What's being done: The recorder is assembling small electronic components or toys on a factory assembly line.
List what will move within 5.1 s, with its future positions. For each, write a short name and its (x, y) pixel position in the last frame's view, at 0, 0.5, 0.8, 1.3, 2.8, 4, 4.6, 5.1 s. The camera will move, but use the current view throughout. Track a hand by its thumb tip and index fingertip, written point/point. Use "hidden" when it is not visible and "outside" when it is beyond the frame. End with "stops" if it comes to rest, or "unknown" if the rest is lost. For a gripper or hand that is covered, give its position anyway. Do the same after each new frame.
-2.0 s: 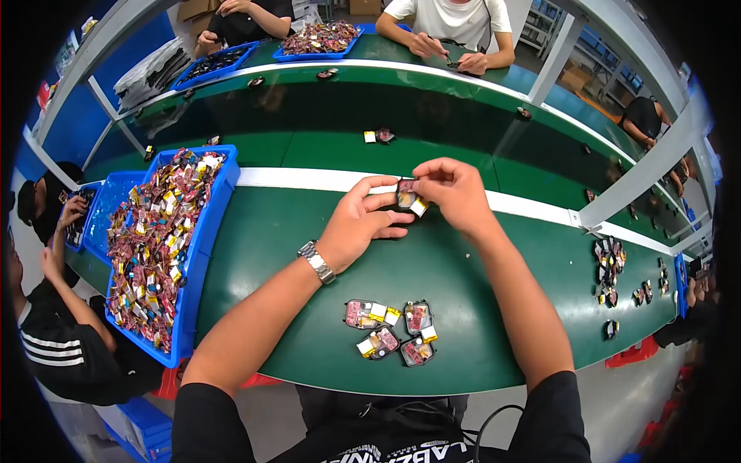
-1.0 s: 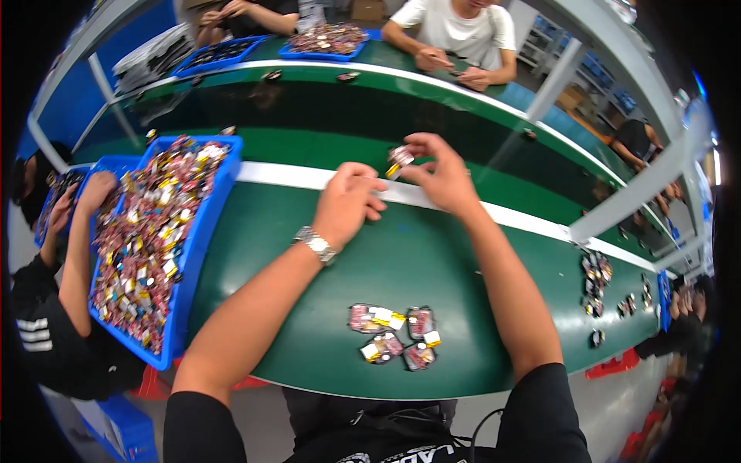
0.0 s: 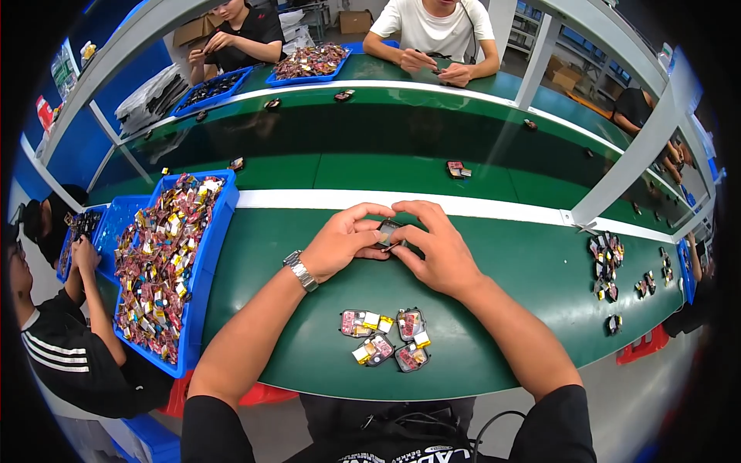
black casing with red circuit board and battery: (390, 235) (393, 237) (395, 240) (410, 234) (410, 229) (397, 227) (403, 237) (415, 250)
right hand: (401, 251)/(403, 241) (403, 245)/(402, 239) (400, 250)/(398, 245) (393, 248)/(392, 240) (391, 249)/(386, 237) (390, 235)/(389, 226) (391, 240)/(389, 229) (391, 234)/(392, 219)

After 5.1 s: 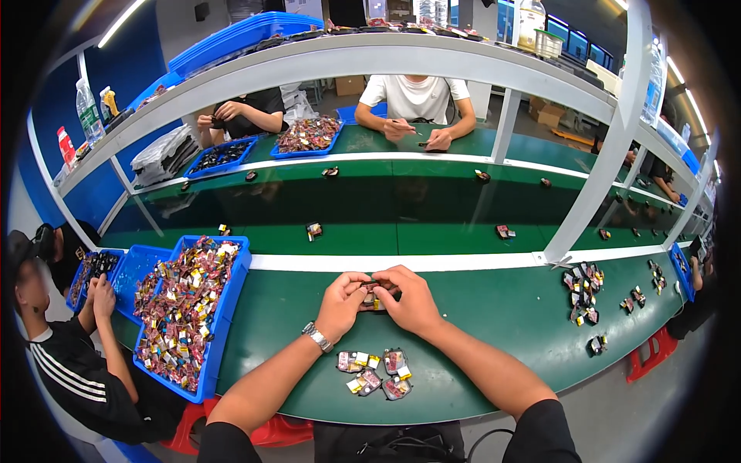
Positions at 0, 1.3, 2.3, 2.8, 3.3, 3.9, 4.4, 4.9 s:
black casing with red circuit board and battery: (374, 295) (432, 227) stops
black casing with red circuit board and battery: (314, 230) (331, 232) (363, 256) (364, 265) (370, 262) (369, 262) (371, 264) (372, 270)
left hand: (366, 288)/(369, 280) (321, 222)/(328, 210) (364, 267)/(368, 250) (365, 268)/(369, 256) (372, 276)/(379, 258) (368, 270)/(374, 257) (371, 274)/(379, 262) (372, 275)/(378, 268)
right hand: (377, 289)/(377, 277) (388, 278)/(384, 266) (398, 269)/(386, 255) (386, 285)/(377, 272) (381, 291)/(375, 281) (381, 284)/(374, 271) (384, 276)/(382, 272) (384, 280)/(383, 277)

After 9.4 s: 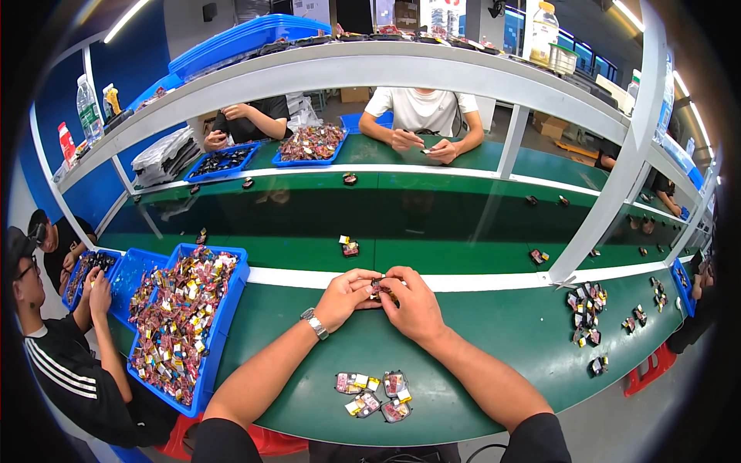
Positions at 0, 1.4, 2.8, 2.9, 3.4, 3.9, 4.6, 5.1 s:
black casing with red circuit board and battery: (379, 289) (400, 269) hidden hidden hidden hidden hidden hidden
black casing with red circuit board and battery: (348, 247) (348, 247) (348, 247) (348, 247) (407, 248) (375, 294) stops
left hand: (372, 286)/(378, 277) (378, 288)/(387, 273) (382, 295)/(391, 289) (382, 294)/(390, 289) (357, 272)/(362, 268) (365, 275)/(376, 272) (370, 289)/(378, 273) (371, 286)/(378, 273)
right hand: (385, 295)/(386, 285) (408, 261)/(404, 255) (550, 63)/(543, 63) (476, 168)/(479, 164) (405, 256)/(420, 238) (383, 285)/(383, 276) (381, 292)/(382, 281) (386, 289)/(384, 278)

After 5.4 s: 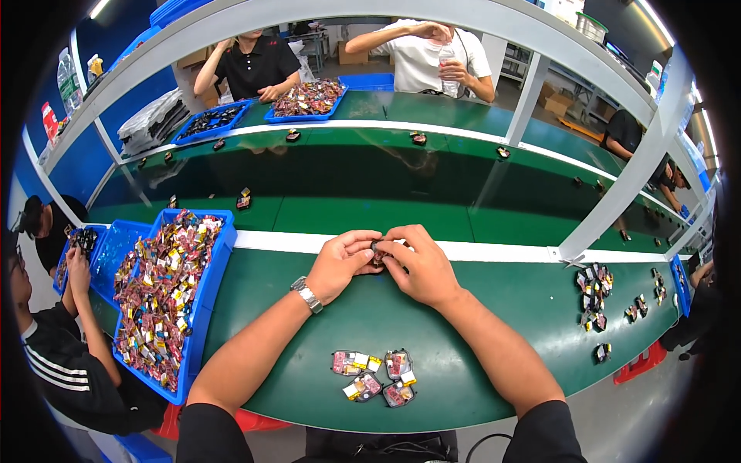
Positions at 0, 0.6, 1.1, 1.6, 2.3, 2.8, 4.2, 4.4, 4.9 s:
right hand: (391, 263)/(385, 250) (387, 265)/(386, 259) (386, 272)/(385, 268) (384, 272)/(383, 267) (383, 267)/(378, 259) (383, 265)/(379, 255) stops

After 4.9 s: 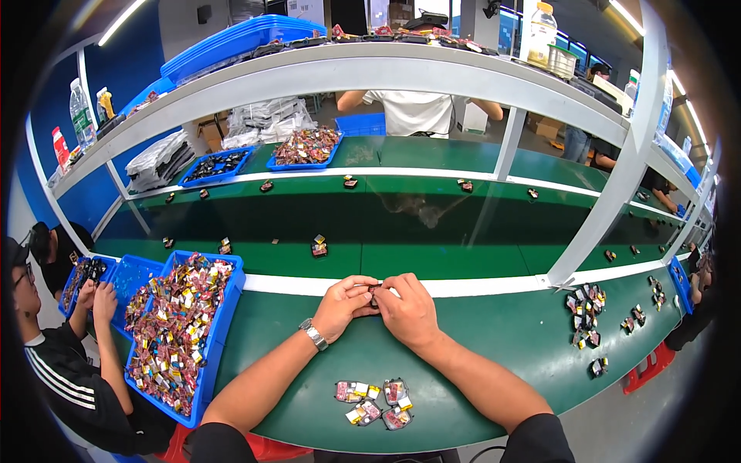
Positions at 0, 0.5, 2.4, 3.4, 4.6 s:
black casing with red circuit board and battery: (376, 296) (377, 302) (439, 261) stops
black casing with red circuit board and battery: (320, 247) (320, 247) (362, 312) (368, 326) (371, 326)
left hand: (369, 293)/(374, 284) (368, 292)/(370, 285) (366, 325)/(365, 295) (364, 323)/(374, 309) (364, 322)/(374, 311)
right hand: (381, 296)/(378, 292) (383, 292)/(381, 286) (372, 320)/(367, 309) (380, 333)/(372, 320) (378, 331)/(376, 323)

